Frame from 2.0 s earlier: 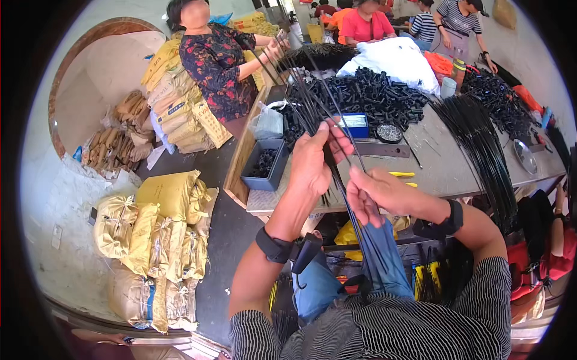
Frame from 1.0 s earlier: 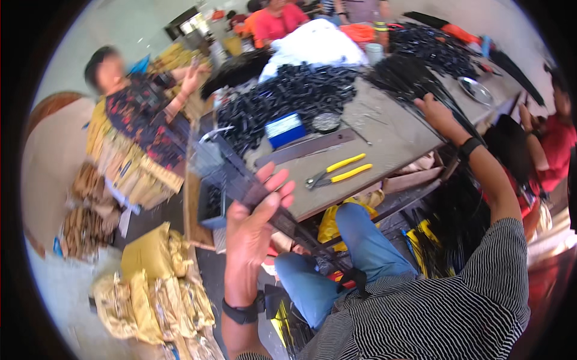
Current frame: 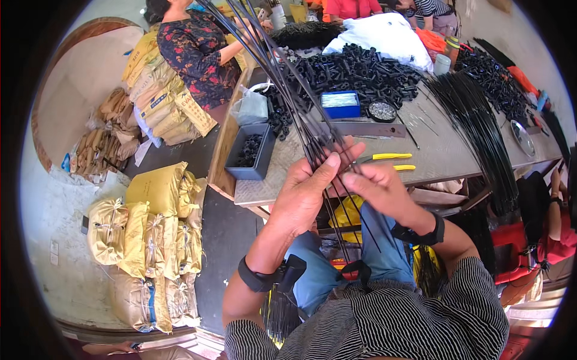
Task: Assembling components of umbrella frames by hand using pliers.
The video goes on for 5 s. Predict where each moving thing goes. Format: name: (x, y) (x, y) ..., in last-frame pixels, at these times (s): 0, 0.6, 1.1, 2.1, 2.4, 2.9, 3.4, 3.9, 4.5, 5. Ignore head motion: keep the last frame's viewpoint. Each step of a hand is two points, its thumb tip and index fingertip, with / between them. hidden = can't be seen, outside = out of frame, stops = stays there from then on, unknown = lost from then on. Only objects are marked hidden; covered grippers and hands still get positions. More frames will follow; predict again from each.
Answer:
bundle of black umbrella ribs: (311, 148) (335, 175) (344, 156) (329, 181) (331, 181) (334, 181) (333, 178) (333, 178) (333, 178) hidden
left hand: (334, 153)/(347, 141) (323, 187)/(308, 145) (338, 148)/(344, 144) (339, 205)/(344, 166) (337, 201)/(341, 170) (336, 203)/(341, 165) (329, 195)/(340, 162) unknown
right hand: (348, 177)/(335, 178) (349, 210)/(337, 216) (361, 186)/(343, 198) (331, 222)/(327, 226) (360, 148)/(355, 151) (339, 99)/(338, 98) (350, 121)/(343, 117) (350, 121)/(340, 119) (351, 122)/(341, 118) (354, 117)/(347, 116)

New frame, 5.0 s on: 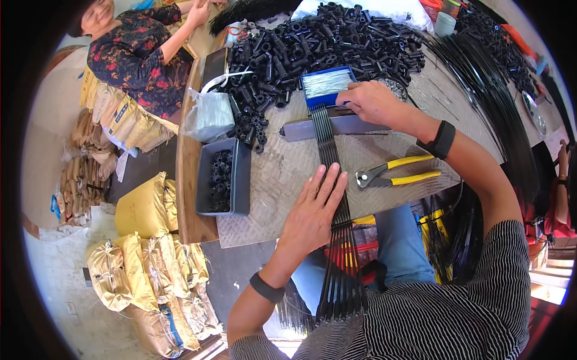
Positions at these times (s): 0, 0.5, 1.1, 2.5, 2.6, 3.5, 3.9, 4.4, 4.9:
bundle of black umbrella ribs: hidden hidden (338, 198) (339, 194) (339, 194) (342, 191) (327, 189) (326, 192) (330, 189)
right hand: (350, 103)/(341, 102) (349, 104)/(340, 102) (344, 105)/(338, 103) (351, 101)/(347, 97) (350, 101)/(345, 98) (333, 193)/(316, 159) (319, 195)/(302, 159) (318, 198)/(301, 161) (315, 183)/(301, 158)

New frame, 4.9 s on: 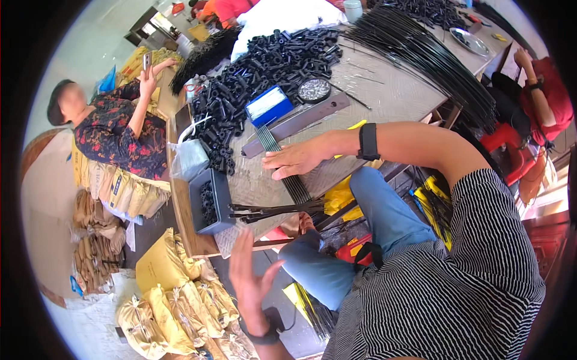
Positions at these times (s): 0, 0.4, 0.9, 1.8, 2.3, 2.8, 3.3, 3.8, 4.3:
bundle of black umbrella ribs: (293, 184) (294, 188) (301, 190) (305, 194) stops
thin metal wire pin: hidden hidden hidden (258, 109) (279, 126) (277, 127) (277, 128) (275, 129) (282, 126)
left hand: (284, 270)/(251, 241) (320, 218)/(294, 174) (317, 208)/(296, 168) (328, 214)/(302, 174) stops
right hand: (276, 182)/(264, 169) (266, 103)/(265, 103) (268, 102)/(266, 102) (272, 105)/(269, 107) (296, 116)/(287, 119) (292, 115)/(283, 119) (292, 118)/(284, 121) (289, 117)/(285, 121) (291, 119)/(289, 118)

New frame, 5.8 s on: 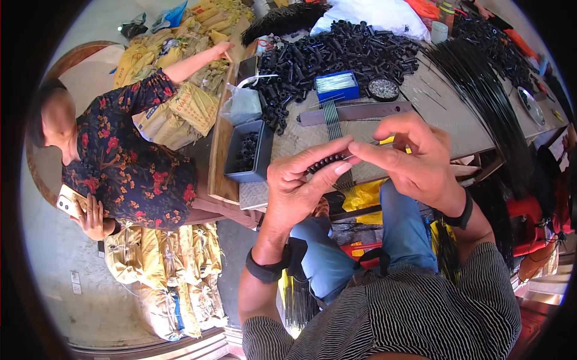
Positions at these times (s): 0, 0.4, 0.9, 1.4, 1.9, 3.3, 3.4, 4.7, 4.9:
bundle of black umbrella ribs: (335, 157) (338, 151) (332, 159) (328, 164) (331, 167) (314, 188) (320, 191) (373, 262) (363, 240)
left hand: (344, 171)/(344, 138) (341, 161)/(342, 136) (343, 175)/(347, 148) (346, 184)/(350, 150) (346, 203)/(344, 154) (309, 199)/(289, 183) (317, 205)/(302, 187) (335, 240)/(367, 227) (356, 206)/(363, 205)
right hand: (376, 157)/(357, 150) (368, 159)/(355, 141) (374, 161)/(356, 149) (372, 172)/(356, 156) (355, 186)/(336, 163) (401, 244)/(397, 235) (393, 246)/(389, 240) (368, 215)/(345, 223) (398, 76)/(388, 72)

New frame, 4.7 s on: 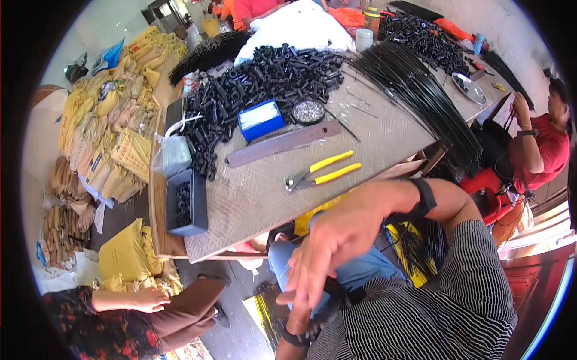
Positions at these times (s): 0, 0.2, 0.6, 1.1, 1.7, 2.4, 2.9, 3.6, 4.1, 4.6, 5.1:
bundle of black umbrella ribs: (332, 292) (318, 271) (314, 263) (318, 267) (320, 267) (317, 271) stops
left hand: (287, 282)/(318, 258) (303, 240)/(310, 236) (301, 237)/(309, 235) (301, 239)/(307, 239) (302, 236)/(308, 237) (304, 240)/(310, 239) (300, 240)/(305, 240) (300, 242)/(299, 235) (298, 241)/(303, 239) stops
right hand: (312, 255)/(292, 267) (326, 95)/(316, 93) (338, 74)/(335, 71) (360, 83)/(355, 80) (354, 88)/(356, 88) (341, 89)/(341, 87) (348, 84)/(349, 85) (353, 89)/(353, 87) (330, 96)/(331, 97) (349, 88)/(348, 87) (353, 86)/(353, 86)

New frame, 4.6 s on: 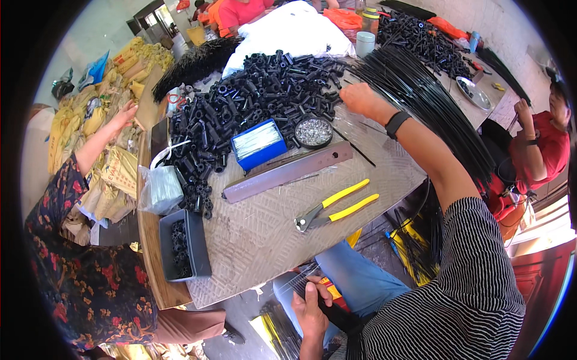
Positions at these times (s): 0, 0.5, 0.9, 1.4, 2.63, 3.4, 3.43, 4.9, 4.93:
right hand: (350, 101)/(349, 99) (354, 98)/(354, 97) (354, 100)/(354, 98) (358, 104)/(355, 104) (352, 102)/(350, 98) (348, 97)/(348, 97) (348, 98)/(349, 98) (323, 120)/(322, 118) (322, 120)/(322, 120)

